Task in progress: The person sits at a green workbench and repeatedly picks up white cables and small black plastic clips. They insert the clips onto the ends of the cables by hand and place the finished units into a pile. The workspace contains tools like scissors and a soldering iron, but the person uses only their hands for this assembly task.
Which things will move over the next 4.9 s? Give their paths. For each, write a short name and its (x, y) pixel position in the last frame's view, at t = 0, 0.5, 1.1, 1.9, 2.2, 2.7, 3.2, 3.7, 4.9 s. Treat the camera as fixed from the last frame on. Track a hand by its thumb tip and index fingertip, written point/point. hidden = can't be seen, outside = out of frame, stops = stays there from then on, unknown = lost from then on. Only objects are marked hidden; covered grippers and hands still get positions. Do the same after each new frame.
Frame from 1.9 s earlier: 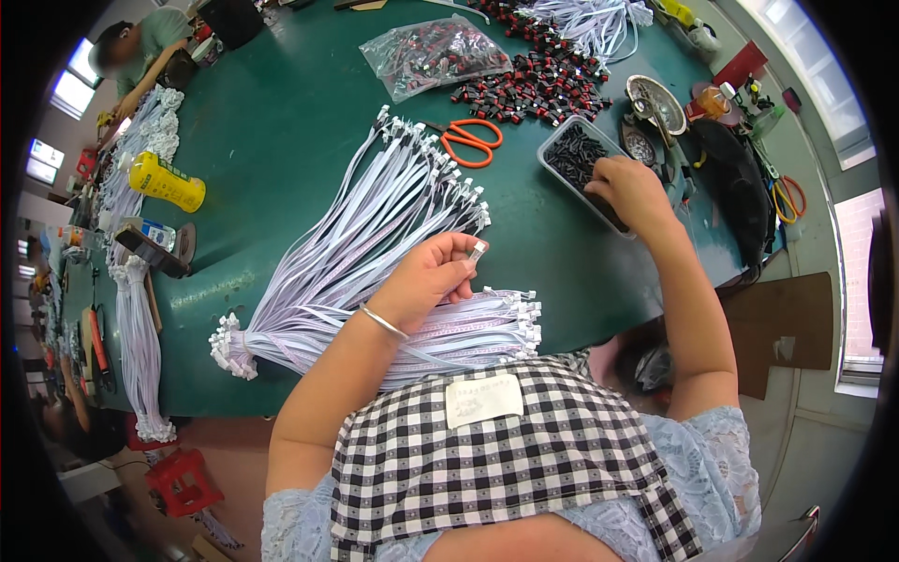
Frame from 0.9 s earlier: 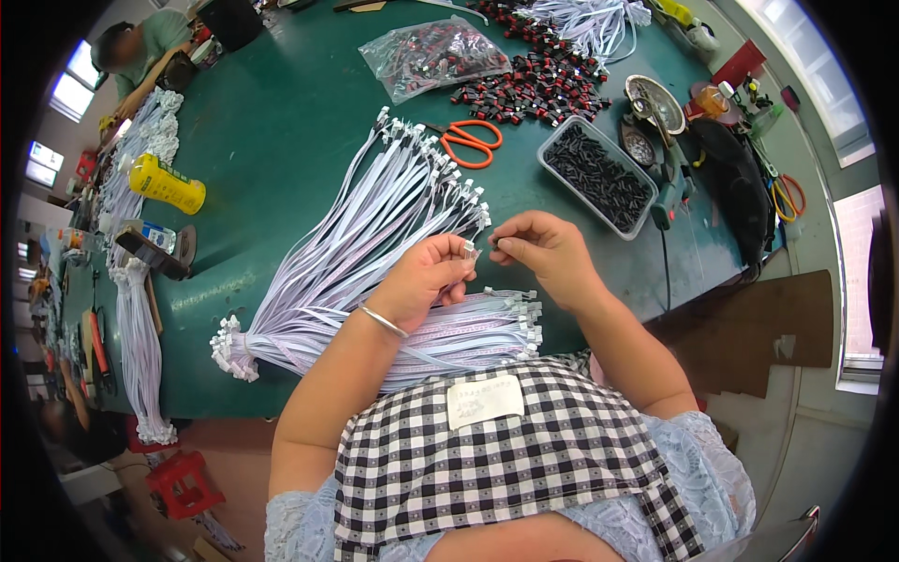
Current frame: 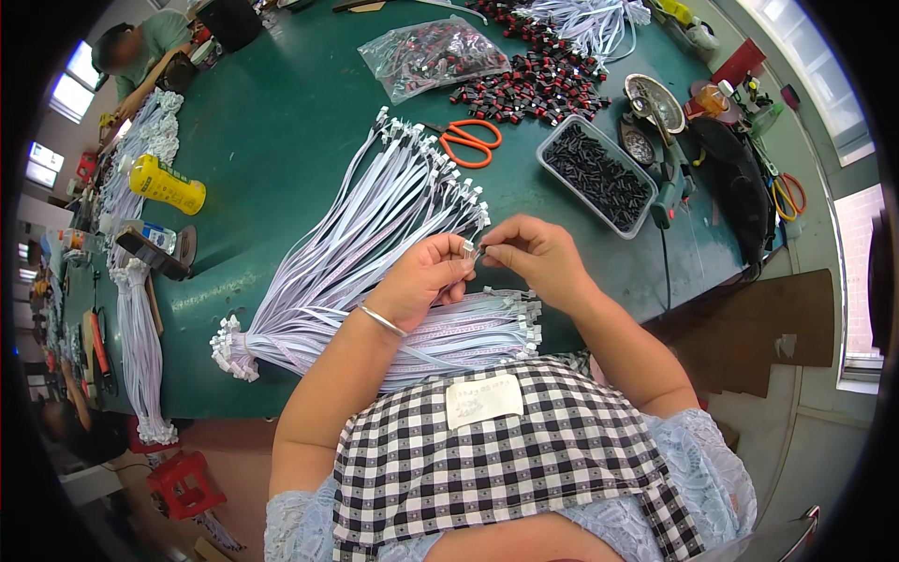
white ribbon cable with connector: (468, 253) (479, 260) (476, 212) hidden hidden hidden hidden hidden hidden
white ribbon cable with connector: hidden hidden hidden hidden (488, 274) (511, 242) (510, 242) (481, 246) (482, 255)
left hand: (472, 261)/(470, 255) (476, 270)/(478, 257) (461, 218)/(459, 199) (447, 304)/(464, 278) (460, 278)/(464, 265) (508, 258)/(503, 247) (507, 259)/(507, 253) (482, 259)/(485, 254) (476, 262)/(474, 259)
right hand: (492, 249)/(486, 241) (491, 261)/(486, 253) (478, 224)/(473, 209) (511, 316)/(486, 271) (520, 312)/(515, 229) (607, 193)/(600, 169) (617, 182)/(612, 170) (599, 180)/(607, 173) (599, 183)/(596, 175)

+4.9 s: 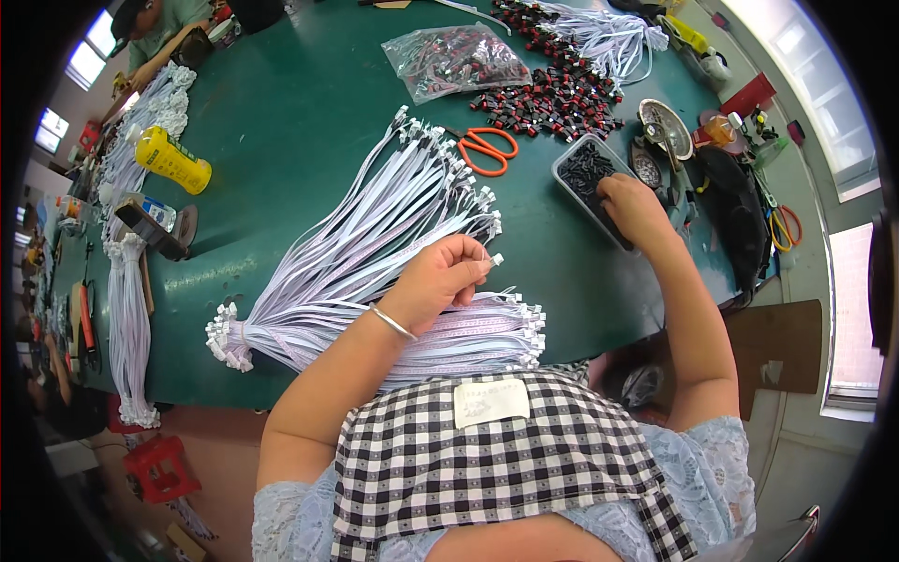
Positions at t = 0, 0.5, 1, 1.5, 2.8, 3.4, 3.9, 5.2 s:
white ribbon cable with connector: (492, 263) (488, 260) (498, 270) (501, 274) (496, 273) (495, 278) (507, 272) (504, 252)
left hand: (486, 269)/(484, 266) (483, 264)/(480, 259) (488, 273)/(492, 268) (493, 275)/(493, 272) (499, 282)/(498, 284) (501, 287)/(498, 286) (501, 287)/(508, 277) (494, 266)/(489, 261)
right hand: (606, 202)/(604, 195) (599, 192)/(603, 185) (601, 196)/(603, 192) (570, 263)/(570, 259) (511, 268)/(508, 260) (512, 279)/(507, 272) (521, 278)/(521, 272) (517, 259)/(517, 255)

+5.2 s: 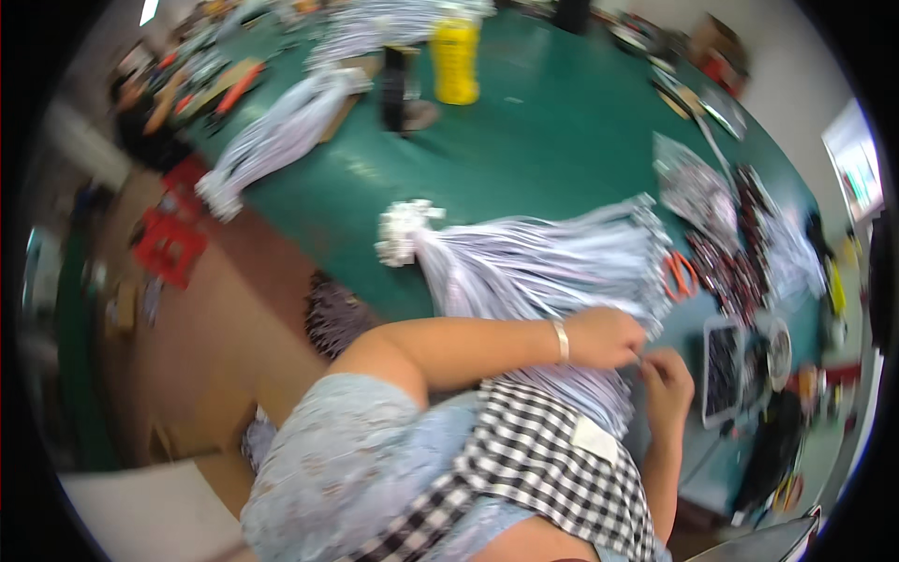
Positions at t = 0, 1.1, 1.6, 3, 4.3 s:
white ribbon cable with connector: (639, 355) (616, 325) stops
left hand: (629, 360)/(626, 354) (579, 305)/(594, 297) (584, 318)/(605, 307) (624, 365)/(623, 365) (623, 362)/(624, 363)
right hand: (643, 367)/(646, 364) (716, 380)/(716, 372) (687, 402)/(686, 393) (653, 397)/(655, 387) (639, 373)/(643, 367)

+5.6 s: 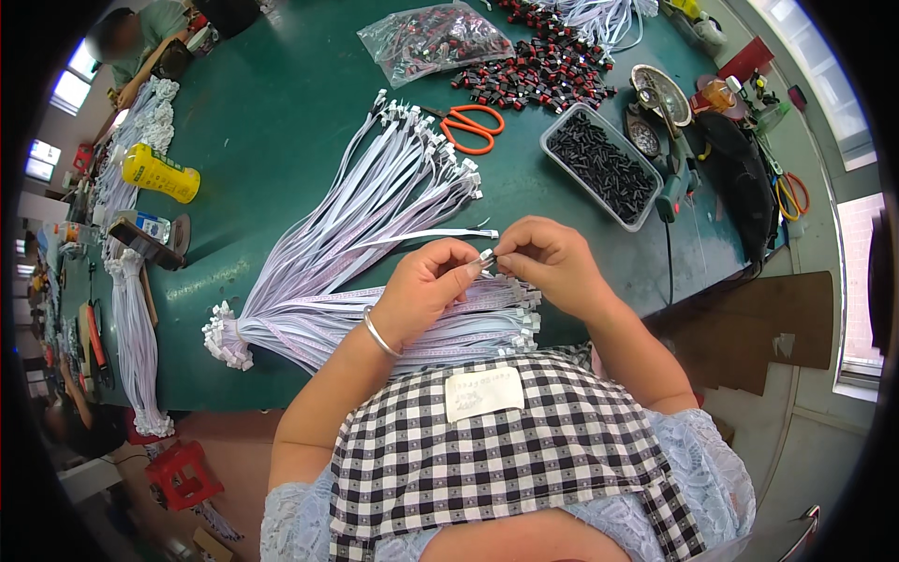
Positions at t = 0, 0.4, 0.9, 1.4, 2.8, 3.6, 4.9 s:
orange-handled scissors: (462, 124) (462, 124) (462, 124) (462, 129) (510, 121) stops
white ribbon cable with connector: (480, 260) (480, 262) (492, 223) (449, 233) hidden hidden hidden
small bunch of white ribbon cables: hidden hidden hidden hidden hidden (438, 211) (467, 238)
left hand: (476, 270)/(480, 264) (462, 279)/(472, 255) (469, 232)/(476, 220) (391, 263)/(402, 235) (334, 253)/(339, 229) (434, 237)/(431, 223) (464, 245)/(470, 239)
right hand: (502, 260)/(501, 255) (495, 264)/(496, 218) (499, 241)/(482, 184) (485, 126)/(476, 119) (461, 334)/(434, 299) (601, 175)/(598, 157) (542, 365)/(533, 358)

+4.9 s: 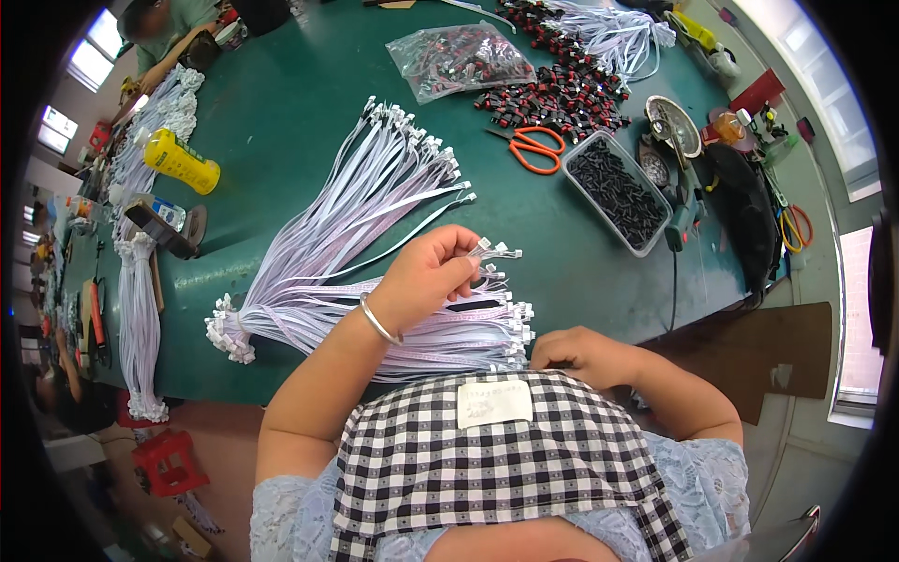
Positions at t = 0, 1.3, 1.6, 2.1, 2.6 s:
right hand: (543, 381)/(535, 374) (495, 248)/(491, 239) (497, 248)/(492, 240) (497, 254)/(490, 245) (495, 258)/(488, 251)

